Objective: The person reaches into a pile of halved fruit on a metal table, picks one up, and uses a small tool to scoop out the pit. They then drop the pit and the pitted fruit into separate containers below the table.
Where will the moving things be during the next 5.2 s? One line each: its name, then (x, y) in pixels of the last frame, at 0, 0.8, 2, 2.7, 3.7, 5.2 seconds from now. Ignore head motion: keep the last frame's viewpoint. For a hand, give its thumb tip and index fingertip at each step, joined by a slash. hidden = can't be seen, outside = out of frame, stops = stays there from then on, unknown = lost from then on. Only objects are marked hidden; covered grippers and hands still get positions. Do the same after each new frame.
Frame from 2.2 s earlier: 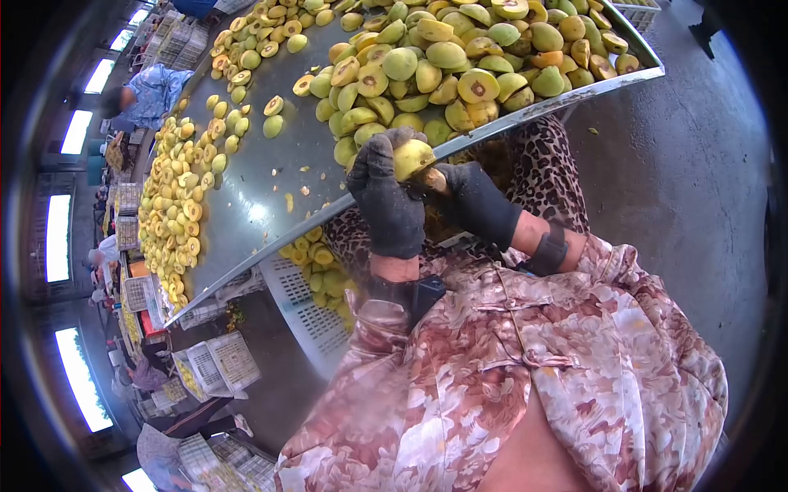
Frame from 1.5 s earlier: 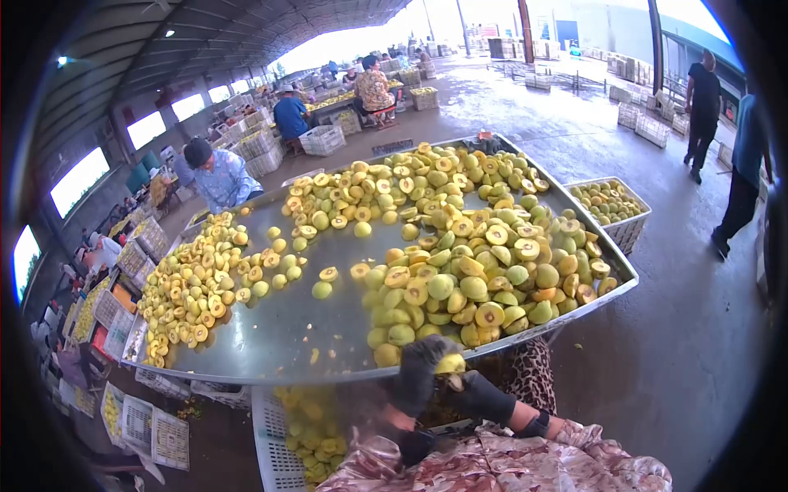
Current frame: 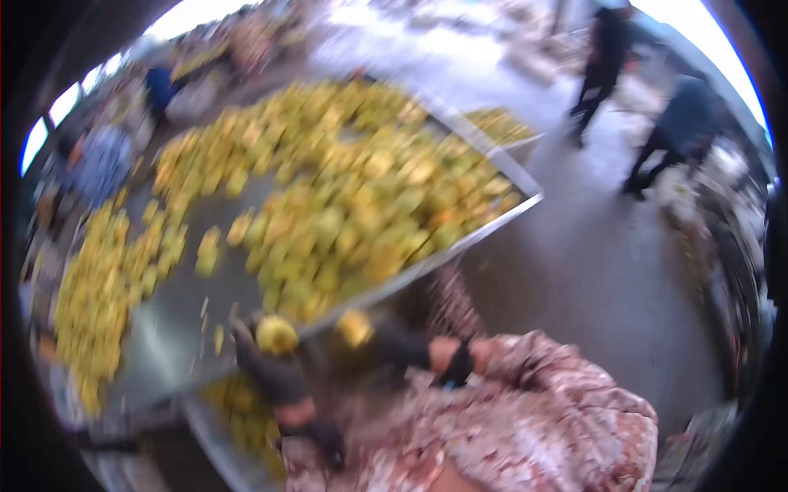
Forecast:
small pitting tool: hidden (345, 334) (335, 319) (345, 360) (329, 320) (378, 341)
yellow-green fruit half: hidden (294, 317) (320, 311) (314, 336) hidden hidden
yellow-green fruit half: (284, 304) (284, 304) (284, 304) hidden (308, 316) hidden
left hand: (233, 330)/(257, 321) (262, 309)/(284, 298) (301, 310)/(312, 293) (276, 324)/(297, 321) (284, 316)/(297, 296) (218, 359)/(218, 355)
right hand: (352, 339)/(345, 332) (345, 345)/(349, 342) (330, 332)/(332, 335) (346, 382)/(333, 374) (329, 335)/(327, 333) (374, 351)/(379, 347)

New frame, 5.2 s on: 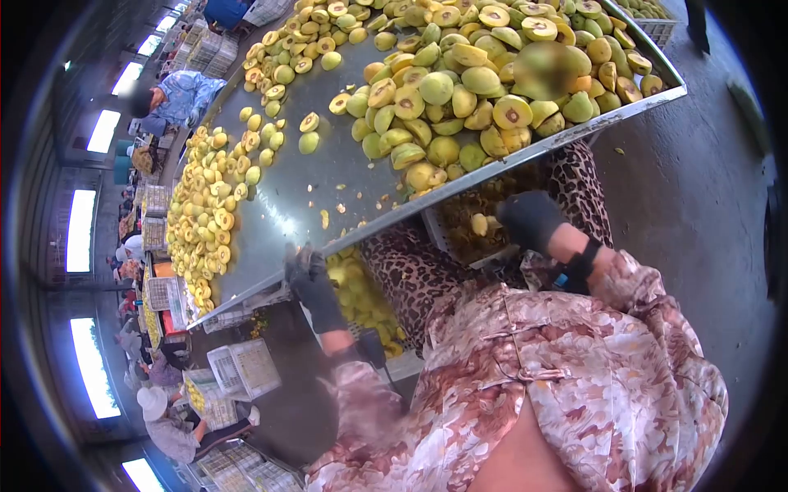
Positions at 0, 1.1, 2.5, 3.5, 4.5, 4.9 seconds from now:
small pitting tool: (494, 223) (455, 194) (453, 203) (456, 200) (456, 197) (454, 210)
yellow-green fruit half: (408, 155) (430, 187) (434, 197) (431, 194) (438, 182) (437, 192)
left hand: (315, 245)/(316, 240) (392, 185)/(417, 159) (385, 189)/(418, 166) (380, 186)/(415, 165) (392, 177)/(429, 160) (393, 159)/(435, 164)
right hand: (488, 235)/(494, 229) (447, 214)/(442, 208) (443, 213)/(436, 208) (455, 220)/(453, 183) (443, 213)/(446, 195) (446, 228)/(435, 208)

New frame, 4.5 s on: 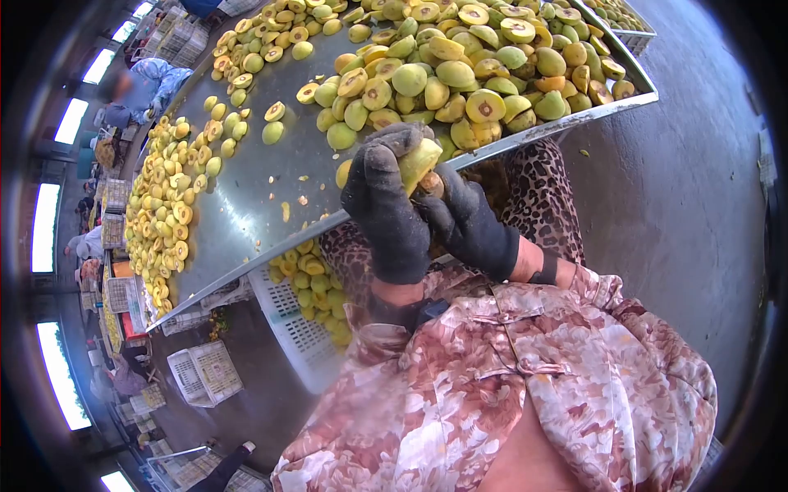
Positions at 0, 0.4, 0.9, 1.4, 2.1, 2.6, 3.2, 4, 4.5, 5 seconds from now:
small pitting tool: (431, 183) (428, 197) hidden hidden (431, 226) (411, 183) (412, 185) (427, 205) (434, 215) (427, 184)
yellow-green fruit half: (419, 162) (417, 173) (476, 191) (423, 193) hidden hidden hidden hidden hidden hidden
yellow-green fruit half: (345, 173) (345, 173) (345, 173) (354, 173) (360, 173) (380, 177) (396, 170) (381, 210) hidden hidden
yellow-green fruit half: (341, 137) (341, 137) (341, 137) (341, 137) (341, 137) (341, 137) (341, 137) (341, 137) (341, 137) (355, 165)
left hand: (371, 154)/(407, 142) (373, 136)/(414, 146) (449, 147)/(460, 153) (375, 150)/(413, 164) (354, 180)/(347, 163) (342, 167)/(375, 146) (347, 155)/(384, 147) (323, 181)/(380, 191) (330, 154)/(319, 133) (331, 162)/(353, 152)
right hand: (417, 200)/(420, 181) (419, 216)/(409, 195) (439, 225)/(414, 206) (419, 229)/(402, 228) (433, 231)/(448, 230) (410, 199)/(412, 199) (407, 203)/(401, 192) (399, 266)/(388, 255) (436, 223)/(429, 237) (427, 198)/(425, 203)

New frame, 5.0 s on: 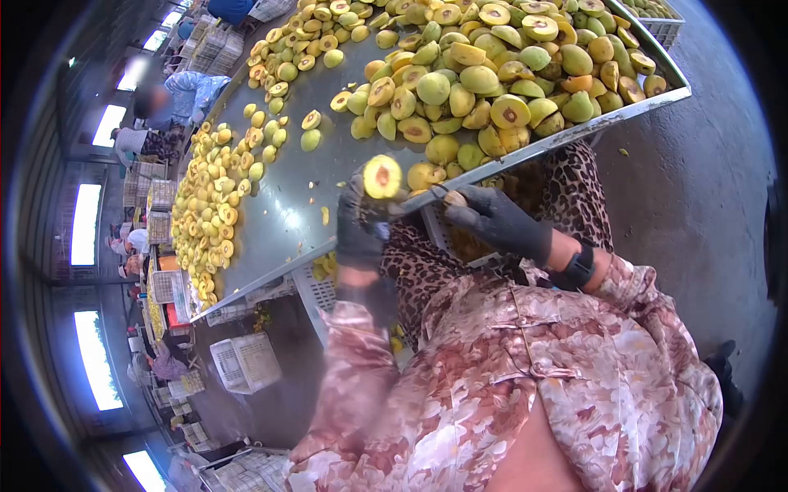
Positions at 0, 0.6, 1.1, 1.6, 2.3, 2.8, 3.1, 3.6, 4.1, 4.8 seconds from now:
small pitting tool: (449, 196) (436, 190) (443, 206) (467, 208) (494, 209) (521, 202) (484, 188) (477, 195) (465, 261) (484, 196)
yellow-green fruit half: (382, 177) (414, 192) (423, 196) (444, 220) hidden hidden hidden hidden hidden hidden
yellow-green fruit half: (415, 129) (415, 129) (415, 129) (415, 129) (416, 121) (404, 143) (453, 158) (466, 181) (416, 233) hidden
yellow-green fruit half: hidden hidden hidden hidden hidden hidden hidden hidden (414, 166) (377, 162)
left hand: (358, 176)/(380, 164) (376, 194)/(405, 167) (379, 183)/(417, 176) (393, 181)/(435, 199) (431, 123)/(403, 113) (408, 137)/(401, 131) (421, 152)/(447, 136) (423, 165)/(456, 150) (363, 207)/(400, 211) (371, 162)/(376, 149)
right hand: (448, 210)/(448, 213) (432, 208)/(434, 203) (438, 223)/(430, 191) (445, 253)/(430, 238) (489, 217)/(498, 218) (517, 214)/(524, 215) (487, 206)/(484, 200) (469, 215)/(464, 196) (466, 272)/(464, 267) (472, 222)/(470, 219)

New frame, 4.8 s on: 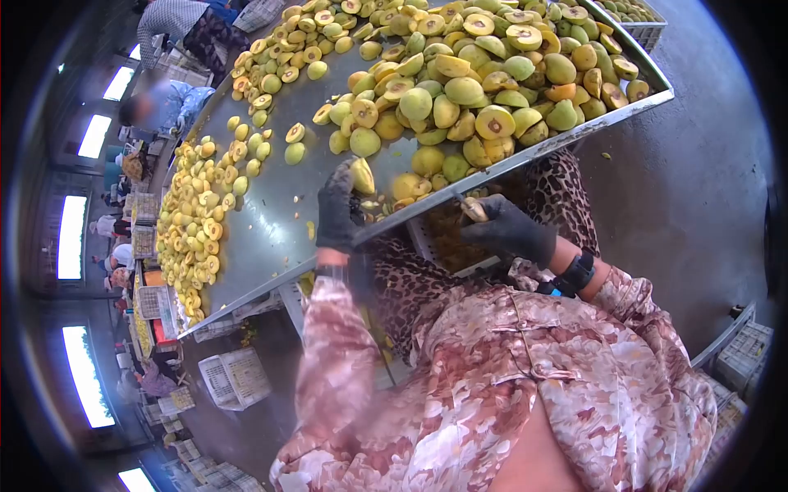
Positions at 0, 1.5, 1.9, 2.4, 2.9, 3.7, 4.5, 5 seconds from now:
small pitting tool: (470, 208) (435, 217) (442, 224) (432, 230) (444, 250) (458, 225) (440, 204) (454, 209)
yellow-green fruit half: (362, 176) (413, 212) (419, 218) (411, 212) (425, 242) (324, 290) hidden hidden
yellow-green fruit half: (364, 141) (364, 141) (364, 141) (364, 141) (364, 141) (364, 141) (402, 185) (446, 203)
left hand: (356, 176)/(361, 162) (371, 207)/(407, 189) (377, 206)/(415, 190) (353, 199)/(408, 188) (370, 218)/(415, 216) (283, 262)/(292, 255) (387, 188)/(398, 163) (419, 200)/(439, 174)
right hand: (460, 234)/(458, 231) (422, 238)/(420, 218) (427, 242)/(425, 237) (412, 247)/(408, 237) (423, 267)/(411, 254) (449, 252)/(446, 248) (439, 223)/(439, 216) (446, 228)/(442, 220)

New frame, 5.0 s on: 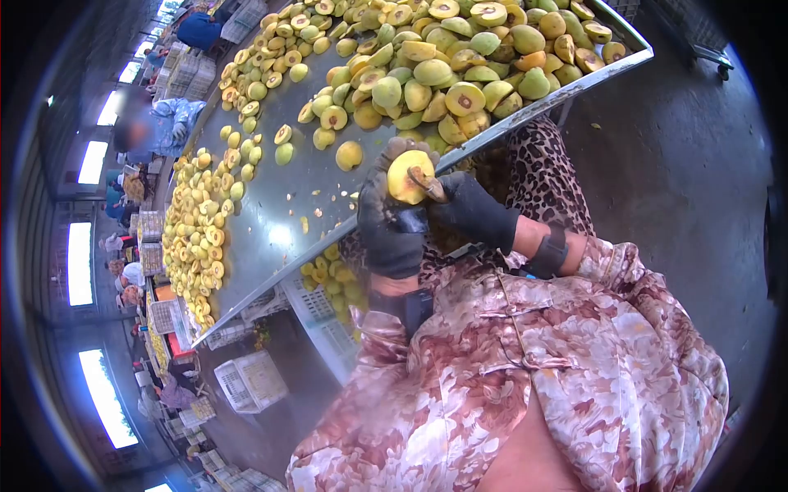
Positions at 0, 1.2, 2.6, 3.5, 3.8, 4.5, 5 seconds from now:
small pitting tool: (428, 184) (439, 202) (404, 213) (451, 231) (361, 213) (457, 226) outside
yellow-green fruit half: (350, 155) (349, 152) (388, 195) (312, 258) (341, 205) (308, 262) hidden
left hand: (383, 176)/(402, 150) (353, 150)/(349, 137) (347, 180)/(381, 179) (281, 252)/(298, 229) (294, 209)/(317, 186) (265, 249)/(284, 238) (302, 74)/(293, 63)
right hand: (422, 204)/(419, 197) (429, 212)/(435, 212) (392, 234)/(374, 213) (461, 230)/(461, 226) (367, 223)/(372, 223) (465, 221)/(461, 215) outside

